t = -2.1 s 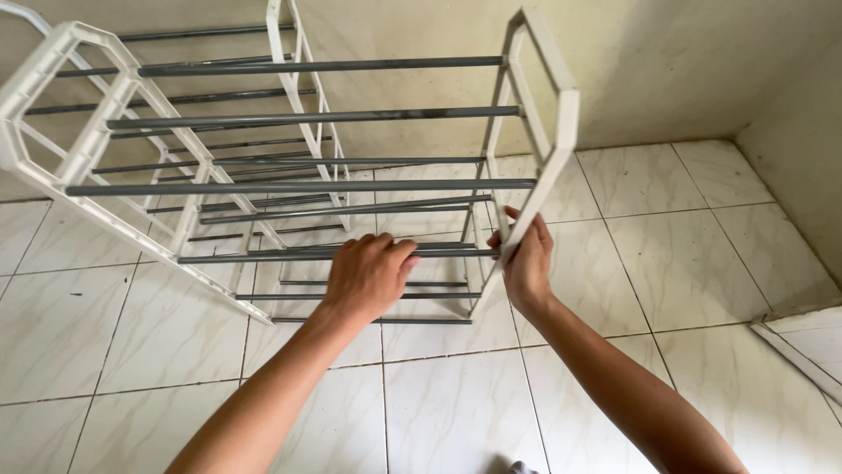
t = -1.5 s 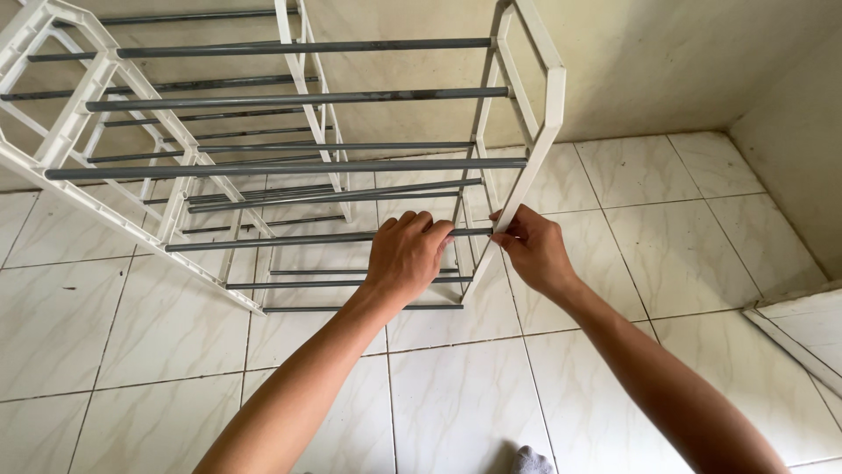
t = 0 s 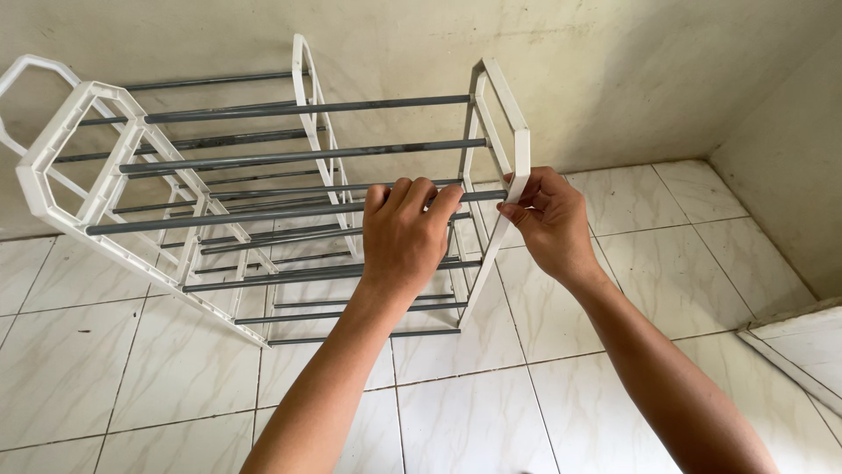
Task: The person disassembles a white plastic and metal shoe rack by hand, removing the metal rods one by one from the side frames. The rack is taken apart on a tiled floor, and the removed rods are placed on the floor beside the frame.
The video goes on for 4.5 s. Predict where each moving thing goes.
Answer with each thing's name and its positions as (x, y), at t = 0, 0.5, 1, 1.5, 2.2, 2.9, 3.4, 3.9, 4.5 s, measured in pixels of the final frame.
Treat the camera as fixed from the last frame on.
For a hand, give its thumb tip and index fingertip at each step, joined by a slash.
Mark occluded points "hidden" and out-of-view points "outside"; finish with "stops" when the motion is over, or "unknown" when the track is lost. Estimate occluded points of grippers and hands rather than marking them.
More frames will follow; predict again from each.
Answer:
left hand: (446, 198)/(453, 193) (439, 205)/(453, 202) (441, 198)/(449, 196) (432, 203)/(448, 198) (436, 202)/(444, 201) (452, 267)/(446, 255) (438, 262)/(460, 252) (446, 261)/(455, 257) (458, 258)/(453, 261)
right hand: (504, 206)/(508, 184) (505, 204)/(510, 186) (502, 208)/(507, 189) (501, 207)/(505, 189) (481, 205)/(486, 183) (475, 257)/(471, 243) stops

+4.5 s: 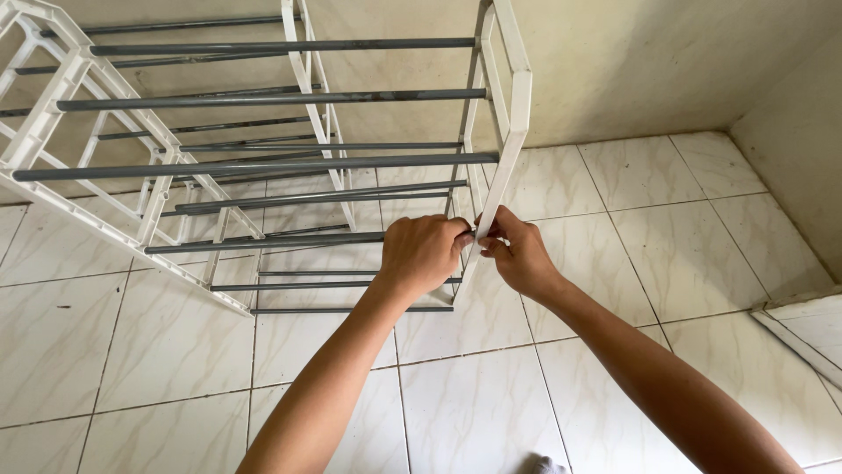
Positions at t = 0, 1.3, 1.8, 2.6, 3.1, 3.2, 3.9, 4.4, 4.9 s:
white plastic shoe rack with gray metal rods: (300, 176) (306, 177) (302, 187) (304, 190) (304, 193) (306, 193) (306, 194) (302, 202) (300, 205)
left hand: (468, 237)/(461, 240) (447, 268)/(447, 264) (434, 286)/(447, 279) (438, 281)/(434, 272) (417, 279)/(415, 284) (418, 278)/(417, 283) (431, 320)/(429, 305) (439, 310)/(440, 306) (432, 310)/(439, 307)
right hand: (490, 239)/(478, 227) (472, 277)/(477, 259) (460, 283)/(460, 266) (457, 284)/(459, 264) (462, 279)/(457, 269) (461, 279)/(457, 269) (457, 313)/(455, 297) (450, 312)/(450, 308) (448, 312)/(447, 304)

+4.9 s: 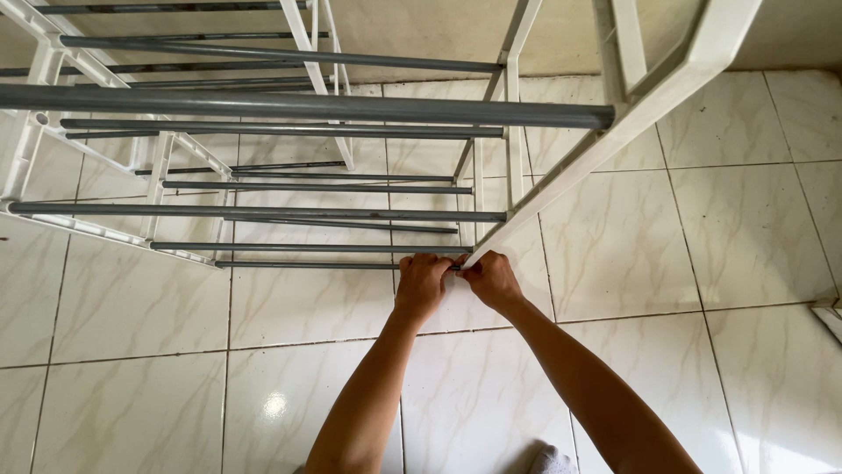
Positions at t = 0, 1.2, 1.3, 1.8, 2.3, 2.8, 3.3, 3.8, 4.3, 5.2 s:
white plastic shoe rack with gray metal rods: (287, 134) (291, 141) (292, 141) (295, 153) (305, 156) (304, 171) (300, 181) (299, 180) (300, 177) (302, 171)
left hand: (444, 271)/(451, 268) (414, 267)/(411, 263) (411, 270)/(411, 267) (423, 274)/(418, 271) (434, 242)/(436, 231) (453, 235)/(448, 225) (450, 234)/(448, 232) (461, 234)/(449, 227) (462, 234)/(448, 231) (406, 233)/(401, 241)
right hand: (461, 274)/(461, 264) (470, 270)/(471, 264) (469, 269)/(468, 262) (470, 269)/(472, 267) (463, 242)/(471, 227) (463, 245)/(469, 235) (463, 240)/(469, 228) (468, 239)/(470, 223) (475, 237)/(473, 221) (461, 244)/(471, 231)

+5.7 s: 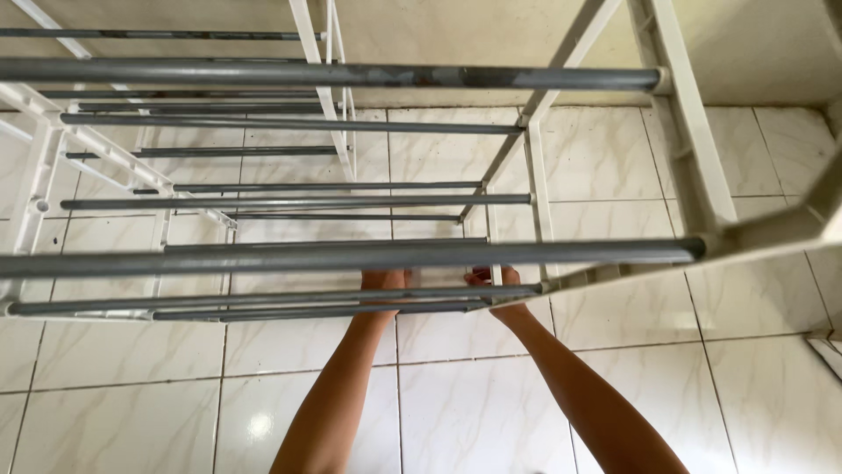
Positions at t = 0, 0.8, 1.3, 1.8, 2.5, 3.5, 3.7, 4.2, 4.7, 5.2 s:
white plastic shoe rack with gray metal rods: (303, 204) (319, 191) (402, 185) (421, 197) (438, 216) (436, 192) (411, 168) (410, 182) (395, 239) (385, 220)
left hand: (410, 261)/(408, 262) (342, 323)/(341, 316) (392, 316)/(400, 312) (449, 331)/(452, 326) (514, 319)/(517, 314) (557, 270)/(532, 268) (549, 210)/(541, 183) (542, 191)/(543, 192) (559, 266)/(523, 265) (581, 193)/(575, 163)
right hand: (466, 276)/(475, 270) (458, 322)/(447, 310) (502, 309)/(496, 300) (475, 331)/(471, 330) (612, 300)/(614, 302) (664, 258)/(669, 234) (670, 185)/(660, 166) (656, 180)/(656, 186) (638, 227)/(637, 211) (627, 153)/(607, 153)

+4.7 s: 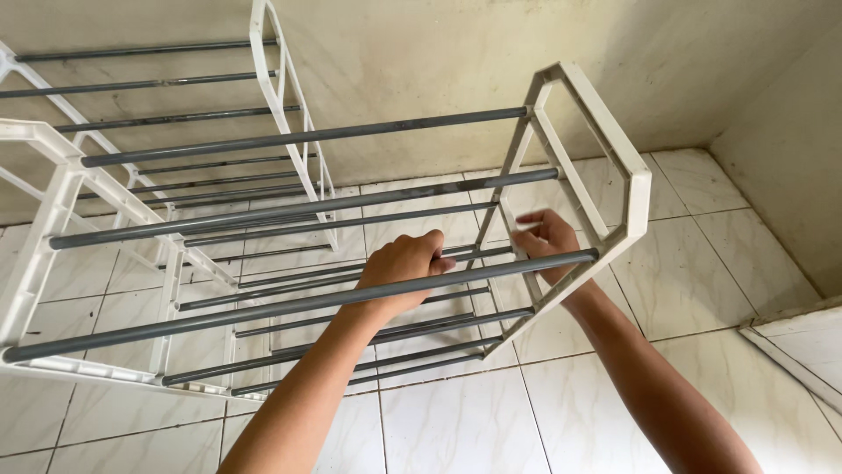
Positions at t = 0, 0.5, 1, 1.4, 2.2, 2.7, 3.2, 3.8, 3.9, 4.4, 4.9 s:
white plastic shoe rack with gray metal rods: (342, 257) (339, 249) (345, 249) (345, 246) (333, 252) (340, 232) (354, 219) (376, 215) (379, 214) (378, 220) (373, 221)
left hand: (451, 260)/(429, 263) (471, 214)/(465, 196) (466, 202)/(464, 203) (471, 200)/(470, 199) (411, 214)/(424, 200) (433, 214)/(431, 196) (437, 290)/(421, 288) (452, 269)/(438, 277) (456, 263)/(443, 269) (384, 284)/(383, 257) (209, 304)/(184, 279)
right hand: (519, 234)/(521, 225) (505, 186)/(495, 189) (509, 187)/(495, 190) (508, 186)/(497, 186) (499, 208)/(500, 203) (504, 201)/(510, 187) (544, 230)/(534, 221) (548, 261)/(544, 235) (555, 263)/(561, 234) (411, 284)/(397, 266) (253, 301)/(247, 287)

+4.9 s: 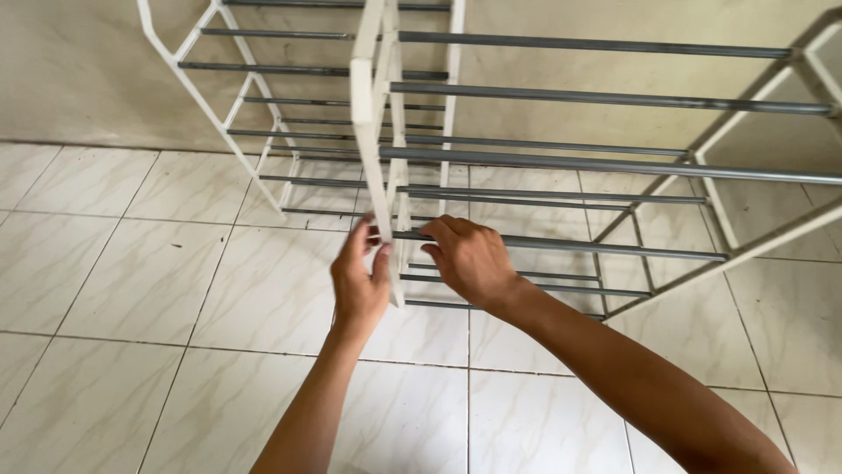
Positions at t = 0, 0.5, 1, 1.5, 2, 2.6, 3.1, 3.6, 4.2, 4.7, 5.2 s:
white plastic shoe rack with gray metal rods: (553, 195) (553, 201) (557, 194) (560, 197) (561, 206) (564, 203) (566, 196) (563, 194) (567, 206) stops
left hand: (387, 243)/(374, 215) (398, 253)/(397, 226) (414, 204)/(401, 176) (411, 207)/(408, 185) (409, 201)/(412, 199) (412, 207)/(407, 183) (411, 202)/(405, 177) (413, 203)/(403, 183) (409, 213)/(413, 191) (406, 213)/(411, 199) (407, 213)/(413, 200)
right hand: (426, 248)/(424, 234) (439, 258)/(441, 255) (411, 208)/(404, 180) (423, 204)/(408, 183) (434, 209)/(433, 207) (433, 217)/(411, 193) (432, 201)/(431, 204) (417, 195)/(408, 192) (432, 191)/(421, 191) (425, 195)/(416, 188) (424, 194)/(418, 189)

